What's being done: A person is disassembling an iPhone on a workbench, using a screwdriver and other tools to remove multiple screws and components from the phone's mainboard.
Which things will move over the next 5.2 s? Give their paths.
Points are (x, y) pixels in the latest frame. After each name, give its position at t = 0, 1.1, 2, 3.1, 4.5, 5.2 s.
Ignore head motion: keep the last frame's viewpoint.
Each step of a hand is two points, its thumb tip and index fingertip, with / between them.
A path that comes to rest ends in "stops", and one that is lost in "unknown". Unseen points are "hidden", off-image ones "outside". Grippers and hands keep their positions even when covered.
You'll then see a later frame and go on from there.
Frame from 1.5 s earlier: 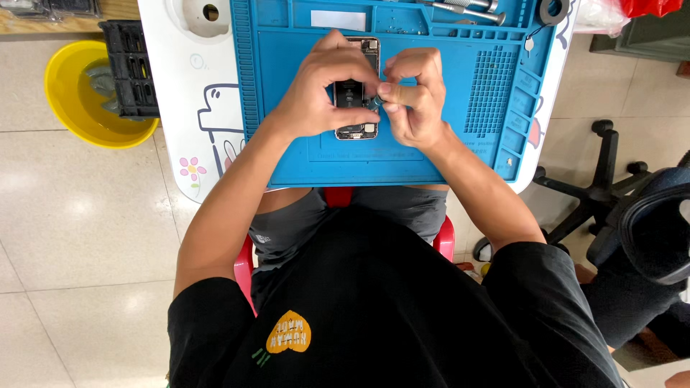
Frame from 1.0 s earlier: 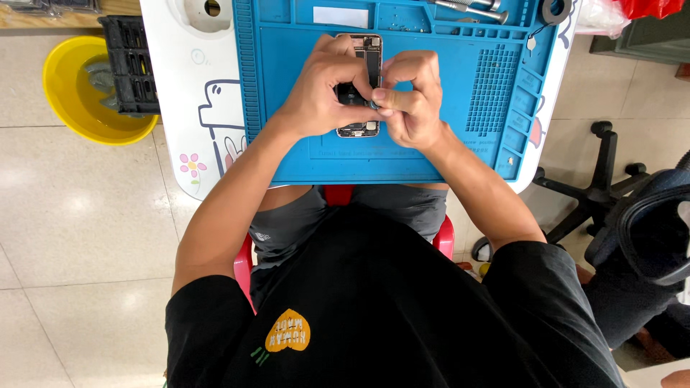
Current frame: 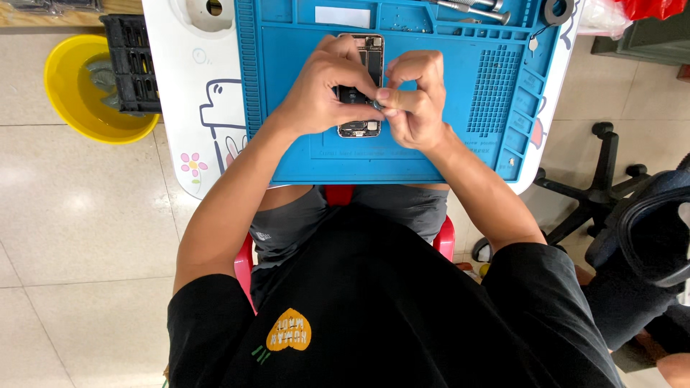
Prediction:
teal precision screwdriver: (379, 103) (379, 103) (380, 94) (404, 77) (467, 22) (463, 24)
left hand: (388, 116)/(389, 106) (389, 119)/(381, 102) (358, 57)/(365, 54) (361, 53)/(366, 51) (376, 55)/(374, 55) (393, 3)/(389, 2)
right hand: (392, 102)/(381, 92) (395, 102)/(386, 90) (377, 102)/(385, 85) (400, 88)/(420, 56) (484, 22)/outside (476, 22)/outside

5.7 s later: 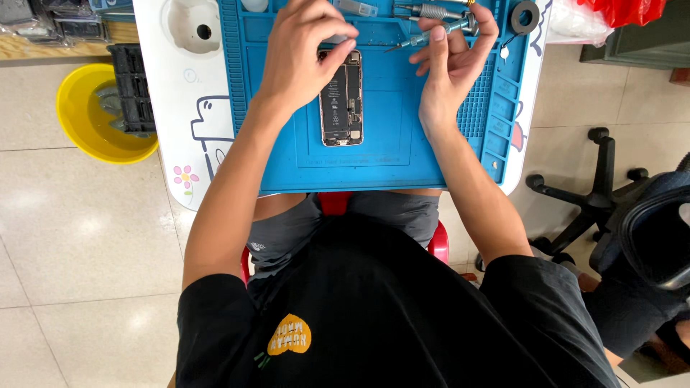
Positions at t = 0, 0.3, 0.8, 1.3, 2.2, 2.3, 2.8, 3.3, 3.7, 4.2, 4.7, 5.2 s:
opened iPhone with black battery: (341, 97) (341, 97) (344, 101) (324, 100) (312, 77) stops
teal precision screwdriver: (429, 37) (426, 36) (425, 36) (429, 36) (422, 39) (421, 39) (410, 50) (372, 52) (371, 50) (364, 57) stops
left hand: (352, 35)/(351, 31) (328, 164)/(350, 97) (332, 160)/(369, 90) (365, 132)/(330, 78) (334, 97)/(331, 47) (333, 97)/(324, 46) (331, 98)/(330, 61) (332, 99)/(328, 69) stops
right hand: (443, 34)/(469, 12) (439, 34)/(464, 12) (437, 34)/(462, 16) (440, 34)/(465, 17) (433, 38)/(460, 13) (431, 38)/(458, 14) (414, 52)/(443, 29) (372, 56)/(386, 29) (368, 53)/(378, 32) (363, 55)/(370, 37) (359, 56)/(365, 36) (351, 63)/(368, 44)

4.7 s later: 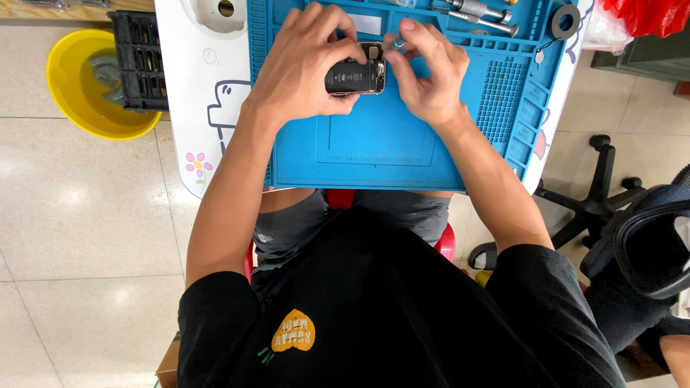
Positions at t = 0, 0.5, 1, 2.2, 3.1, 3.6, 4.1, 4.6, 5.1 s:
right hand: (391, 48)/(403, 27) (381, 55)/(406, 36) (397, 51)/(403, 24) (401, 48)/(401, 30) (392, 55)/(397, 34) (391, 53)/(406, 32) (384, 60)/(407, 33) (382, 62)/(401, 38) (386, 53)/(409, 35)

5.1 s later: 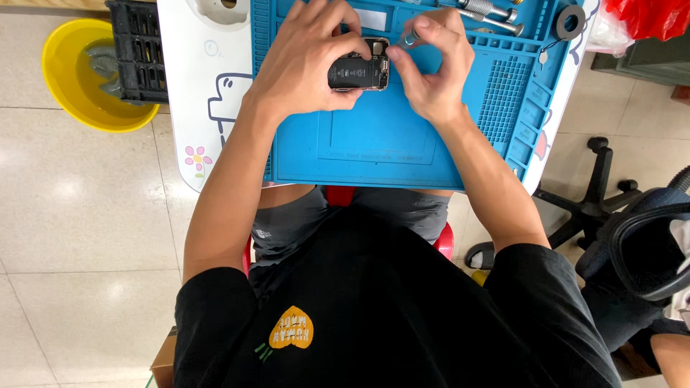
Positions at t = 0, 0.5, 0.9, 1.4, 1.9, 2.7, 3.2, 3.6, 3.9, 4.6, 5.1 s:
teal precision screwdriver: (405, 41) (409, 37) (411, 32) (411, 29) (409, 33) (417, 32) (414, 36) (408, 45) (406, 39) (409, 42) (412, 39)
right hand: (391, 49)/(416, 31) (394, 50)/(421, 28) (404, 43)/(426, 11) (404, 45)/(423, 17) (400, 44)/(420, 19) (413, 43)/(438, 13) (410, 46)/(430, 20) (400, 51)/(422, 27) (409, 44)/(415, 22) (393, 51)/(416, 30) (405, 45)/(429, 23)

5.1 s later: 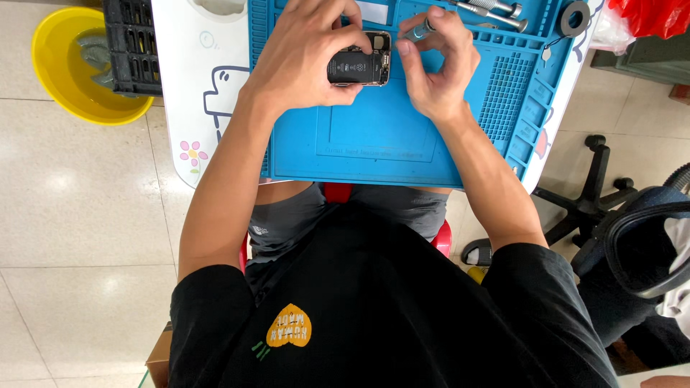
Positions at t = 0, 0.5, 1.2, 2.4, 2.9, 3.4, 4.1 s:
right hand: (408, 39)/(433, 17) (404, 41)/(427, 19) (401, 44)/(421, 26) (408, 40)/(426, 10) (412, 41)/(435, 10) (398, 45)/(419, 23) (396, 45)/(417, 26)

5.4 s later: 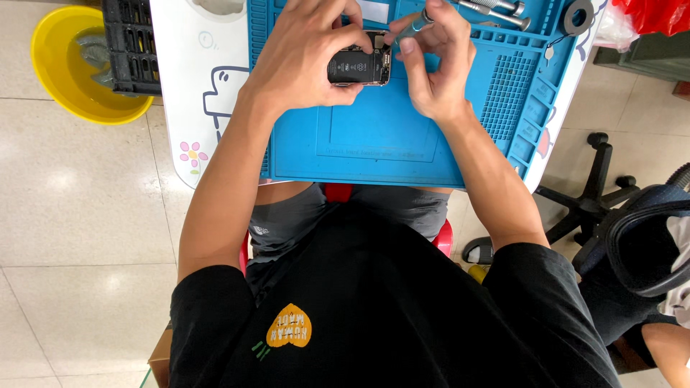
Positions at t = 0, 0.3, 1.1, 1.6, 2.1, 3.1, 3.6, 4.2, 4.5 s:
teal precision screwdriver: (413, 28) (416, 24) (417, 24) (420, 19) (419, 17) (421, 16) (418, 23) (405, 34) (410, 32)
right hand: (410, 40)/(429, 9) (410, 36)/(434, 1) (413, 36)/(436, 2) (415, 30)/outside (416, 27)/outside (418, 26)/outside (414, 32)/outside (402, 43)/(415, 22) (401, 46)/(423, 24)

